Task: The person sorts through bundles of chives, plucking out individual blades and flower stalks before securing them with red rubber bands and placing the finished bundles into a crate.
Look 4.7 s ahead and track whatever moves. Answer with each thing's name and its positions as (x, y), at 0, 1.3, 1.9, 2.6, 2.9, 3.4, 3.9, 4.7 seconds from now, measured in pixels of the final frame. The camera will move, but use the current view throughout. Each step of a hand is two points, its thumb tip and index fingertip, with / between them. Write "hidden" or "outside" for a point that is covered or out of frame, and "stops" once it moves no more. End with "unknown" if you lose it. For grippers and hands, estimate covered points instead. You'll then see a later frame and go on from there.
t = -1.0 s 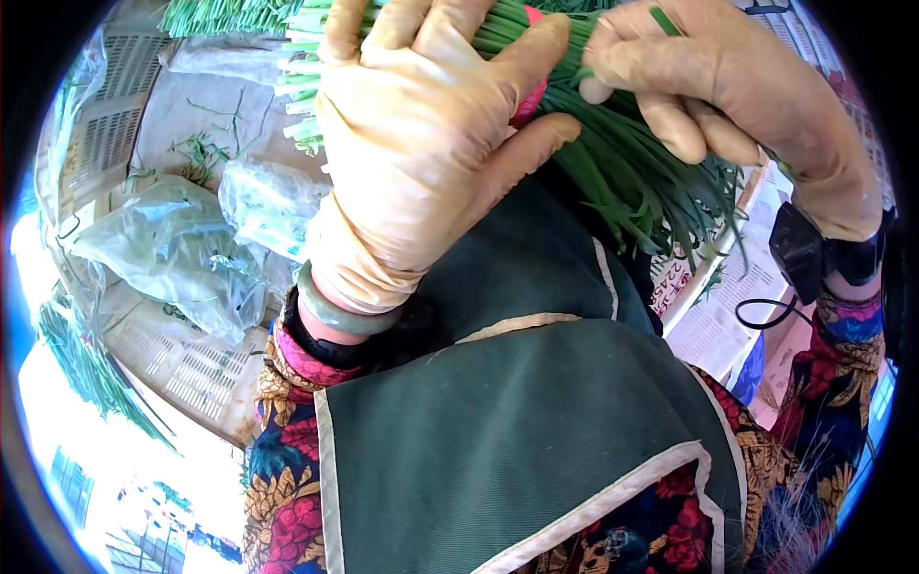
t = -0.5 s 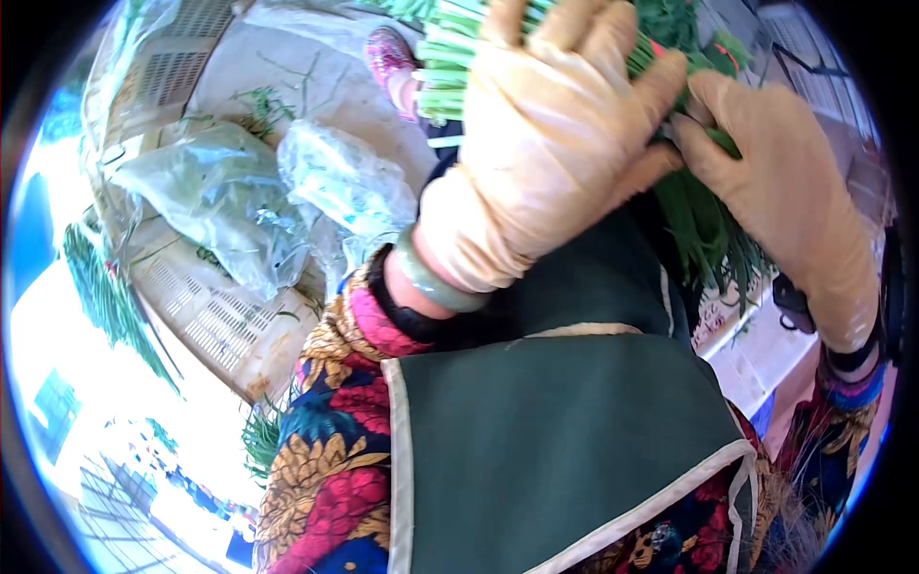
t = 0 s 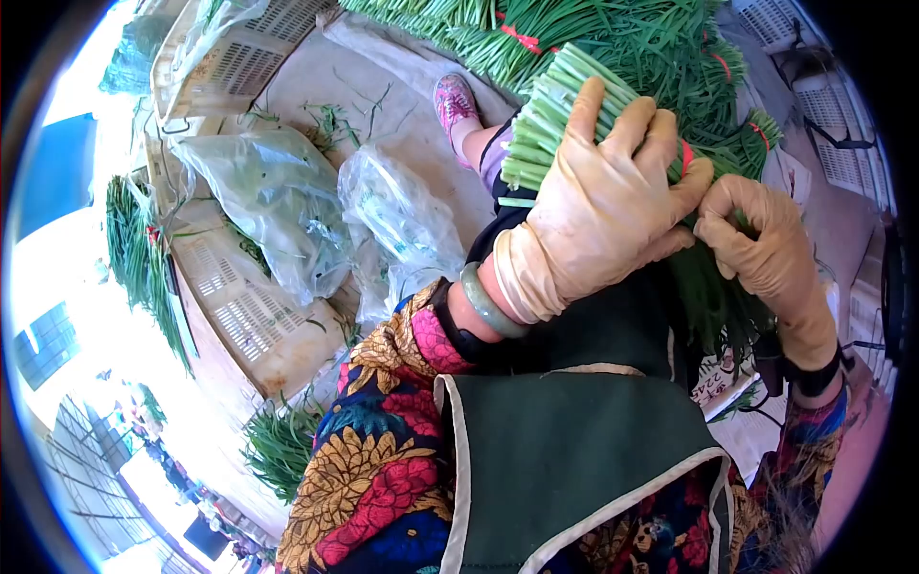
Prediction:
large chive bundle with red band: (661, 179) (755, 75) (637, 111) (542, 138) (540, 141) (554, 146) (572, 162) (555, 187)
single long chive stalk: hidden hidden hidden hidden hidden (760, 200) (692, 298) (669, 317)
small chive leaf scraps: (741, 224) (813, 330) (807, 301) (799, 268) (811, 242) (818, 233) (823, 294) (808, 413)
left hand: (680, 235)/(700, 165) (732, 34)/(705, 23) (566, 85)/(568, 97) (452, 146)/(474, 161) (452, 147)/(474, 162) (449, 110)/(485, 135) (546, 222)/(508, 124) (546, 237)/(515, 105)
right hand: (706, 223)/(719, 236) (803, 324)/(799, 301) (696, 334)/(698, 302) (782, 247)/(784, 236) (787, 214)/(792, 199) (806, 209)/(783, 196) (808, 357)/(782, 326) (793, 422)/(763, 415)

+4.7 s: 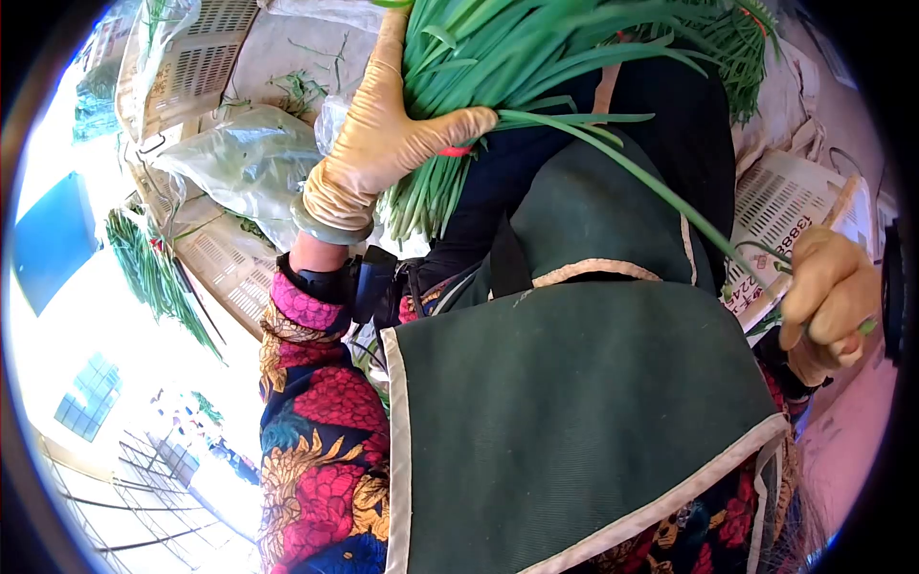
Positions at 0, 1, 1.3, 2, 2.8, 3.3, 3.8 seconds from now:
large chive bundle with red band: (481, 65) (483, 70) (478, 51) (482, 40) (485, 41) (473, 63) (469, 62)
single long chive stalk: (661, 189) (524, 102) (530, 96) hidden hidden hidden hidden
small chive leaf scraps: (866, 327) hidden hidden (505, 188) (525, 169) (553, 58) (514, 76)
left hand: (486, 121)/outside (495, 111)/outside (502, 110)/(426, 2) (495, 108)/(404, 8) (443, 73)/(413, 14) (465, 82)/(413, 18) (447, 90)/(408, 20)
right hand: (849, 340)/(808, 326) (553, 96)/(549, 70) (543, 103)/(543, 70) (505, 164)/(513, 139) (520, 123)/(460, 90) (514, 52)/(500, 25) (481, 81)/(483, 62)

